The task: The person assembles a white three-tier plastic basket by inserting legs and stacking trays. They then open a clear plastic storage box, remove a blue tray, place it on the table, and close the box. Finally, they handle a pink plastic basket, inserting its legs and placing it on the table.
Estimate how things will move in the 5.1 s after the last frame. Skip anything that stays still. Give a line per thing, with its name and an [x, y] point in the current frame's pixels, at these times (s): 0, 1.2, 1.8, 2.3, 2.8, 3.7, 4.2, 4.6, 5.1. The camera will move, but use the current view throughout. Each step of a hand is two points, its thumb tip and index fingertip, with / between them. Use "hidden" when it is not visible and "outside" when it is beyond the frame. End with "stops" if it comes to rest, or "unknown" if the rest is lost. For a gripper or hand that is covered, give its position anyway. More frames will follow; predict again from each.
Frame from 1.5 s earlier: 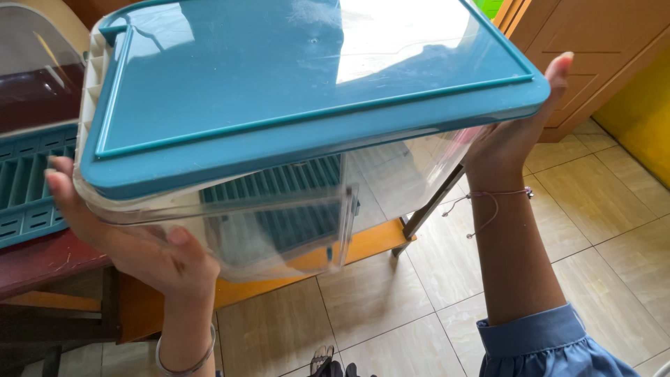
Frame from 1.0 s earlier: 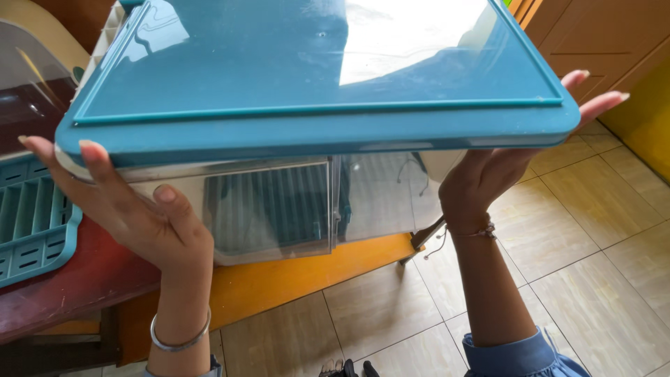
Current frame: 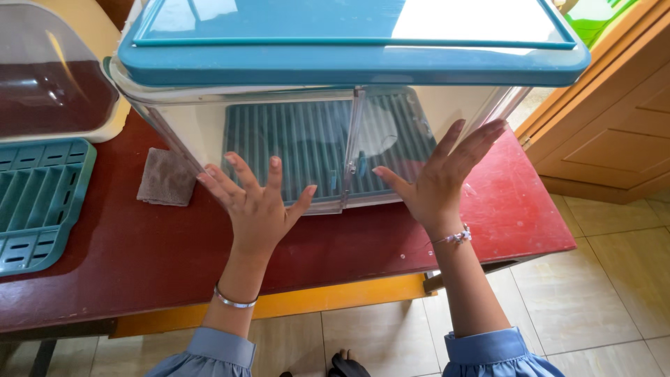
clear storage box with teal lid: [340, 99] [357, 87] [357, 87] [357, 87] hidden hidden hidden hidden hidden
left hand: [312, 188]/[276, 160] [289, 184]/[284, 147] [172, 264]/[130, 236] outside outside outside outside outside unknown
right hand: [377, 171]/[463, 125] [328, 200]/[355, 142] [198, 243]/[200, 201] [44, 295]/[35, 252] outside outside outside unknown

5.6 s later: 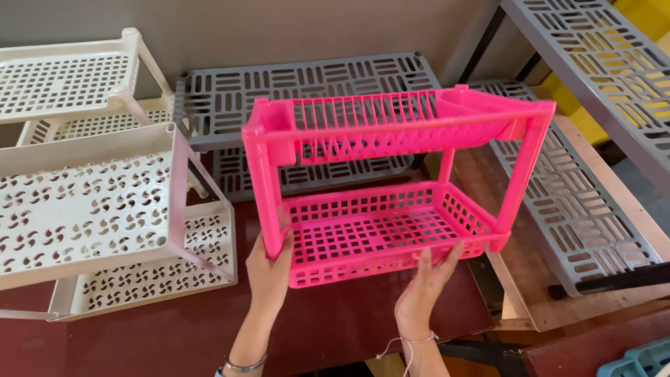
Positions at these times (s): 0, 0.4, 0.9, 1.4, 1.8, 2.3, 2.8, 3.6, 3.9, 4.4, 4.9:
pink two-tier plastic dish rack: [387, 188] [367, 205] [374, 212] [389, 210] [390, 211] [394, 209] [394, 210] [390, 210] [392, 212] [389, 219] [388, 223]
left hand: [291, 235]/[281, 215] [290, 268]/[287, 258] [284, 276]/[283, 272] [290, 279]/[295, 264] [292, 282]/[300, 276] [294, 286]/[296, 288] [297, 283]/[298, 286] [296, 285]/[302, 282] [269, 290]/[274, 254] [275, 186]/[262, 168] [275, 178]/[261, 173]
right hand: [424, 250]/[462, 240] [398, 270]/[451, 246] [353, 281]/[347, 242] [274, 286]/[270, 270] [278, 286]/[260, 271] [269, 292]/[270, 275] [258, 288]/[272, 268] [270, 263]/[264, 220] [330, 232]/[333, 204] [344, 231]/[351, 221] [346, 229]/[354, 221]

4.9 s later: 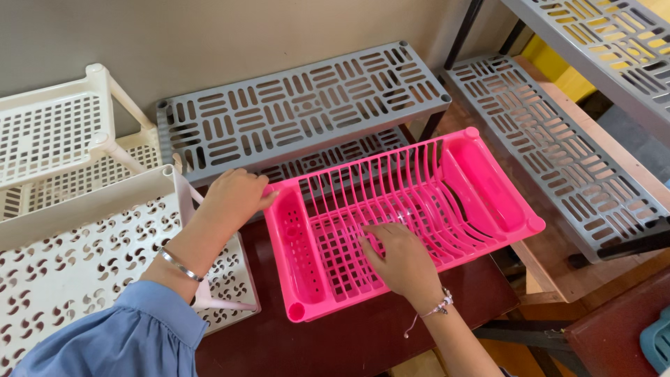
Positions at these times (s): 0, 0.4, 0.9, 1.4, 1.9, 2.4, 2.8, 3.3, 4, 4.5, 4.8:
pink two-tier plastic dish rack: [396, 220] [392, 220] [389, 218] [390, 221] [380, 218] [392, 223] [397, 223] [400, 234] stops
left hand: [274, 196]/[258, 193] [274, 197]/[257, 194] [272, 186]/[260, 189] [277, 199]/[279, 186] [265, 209]/[270, 173] [350, 219]/[350, 175] [367, 204]/[357, 162] [366, 209]/[365, 170] stops
right hand: [362, 240]/[367, 229] [363, 240]/[367, 228] [362, 236]/[366, 225] [363, 236]/[367, 226] [353, 240]/[355, 215] [442, 176]/[447, 147] [462, 140]/[465, 128] [473, 156]/[495, 162] [473, 155]/[490, 159] stops

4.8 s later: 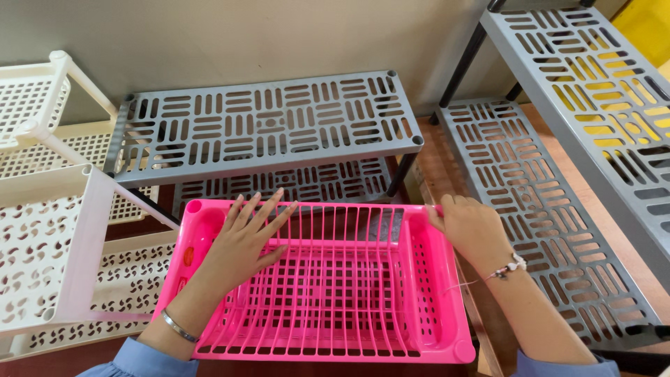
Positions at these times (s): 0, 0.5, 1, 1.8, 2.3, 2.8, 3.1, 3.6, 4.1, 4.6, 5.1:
pink two-tier plastic dish rack: [317, 281] [318, 282] [319, 283] [316, 281] [300, 276] [303, 267] [296, 261] stops
left hand: [289, 247]/[294, 204] [289, 248]/[293, 204] [288, 248]/[292, 204] [287, 247]/[292, 204] [280, 244]/[287, 201] [273, 239]/[283, 197] [278, 237]/[277, 187] [368, 259]/[366, 210] [367, 262]/[370, 218] stops
right hand: [430, 208]/[451, 215] [435, 214]/[453, 212] [427, 208]/[452, 218] [413, 242]/[440, 230] [419, 302]/[461, 311] [437, 288]/[458, 321] [437, 271]/[453, 260] [435, 280]/[462, 310] [441, 283]/[464, 310] [436, 291]/[460, 302] [393, 315]/[419, 253]

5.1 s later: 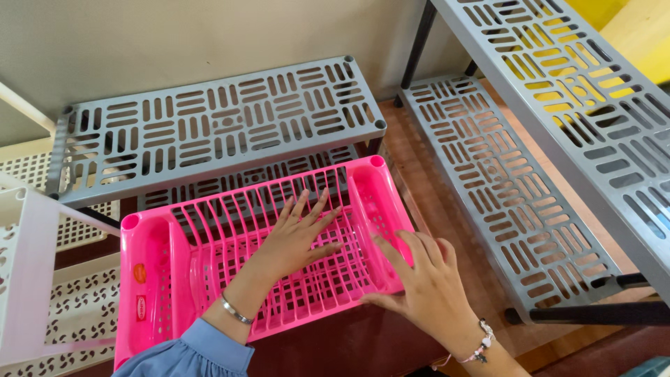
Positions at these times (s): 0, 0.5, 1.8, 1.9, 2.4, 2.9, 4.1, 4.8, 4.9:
pink two-tier plastic dish rack: [264, 253] [268, 254] [273, 256] [268, 260] [277, 253] [287, 254] [291, 286] [298, 278] [298, 276]
left hand: [341, 249]/[339, 206] [373, 286]/[370, 226] [333, 322]/[321, 270] [276, 341]/[257, 285] [191, 361]/[140, 332] [209, 337]/[210, 336] [190, 291]/[184, 270] [191, 283]/[185, 260] [192, 281]/[187, 259]
right hand: [366, 293]/[383, 230] [389, 290]/[388, 261] [406, 293]/[413, 217] [409, 296]/[423, 206] outside/[179, 328] [181, 355]/[169, 347] [170, 310]/[206, 295] [189, 287]/[214, 286] [185, 288]/[210, 287]

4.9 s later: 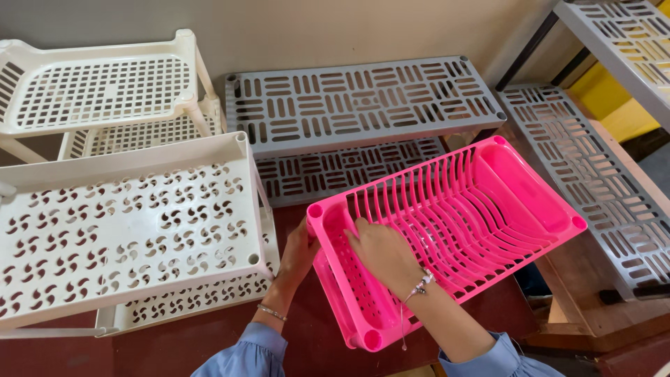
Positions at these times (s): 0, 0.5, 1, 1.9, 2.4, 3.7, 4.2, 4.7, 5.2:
pink two-tier plastic dish rack: [438, 237] [441, 244] [438, 247] [442, 236] [432, 235] [429, 243] [424, 242] [413, 241] [419, 241]
left hand: [326, 235]/[322, 215] [327, 241]/[323, 219] [314, 297]/[312, 281] [300, 264]/[319, 270] [461, 317]/[463, 317] [475, 333]/[508, 298] [534, 311]/[497, 283] [506, 225]/[513, 222] [521, 229]/[528, 224]
right hand: [348, 233]/[363, 237] [348, 244]/[368, 247] [406, 296]/[425, 280] [418, 285]/[427, 283] [520, 308]/[606, 280] [533, 257]/[544, 234] [519, 248]/[515, 228] [526, 250]/[523, 235] [528, 248]/[524, 232]

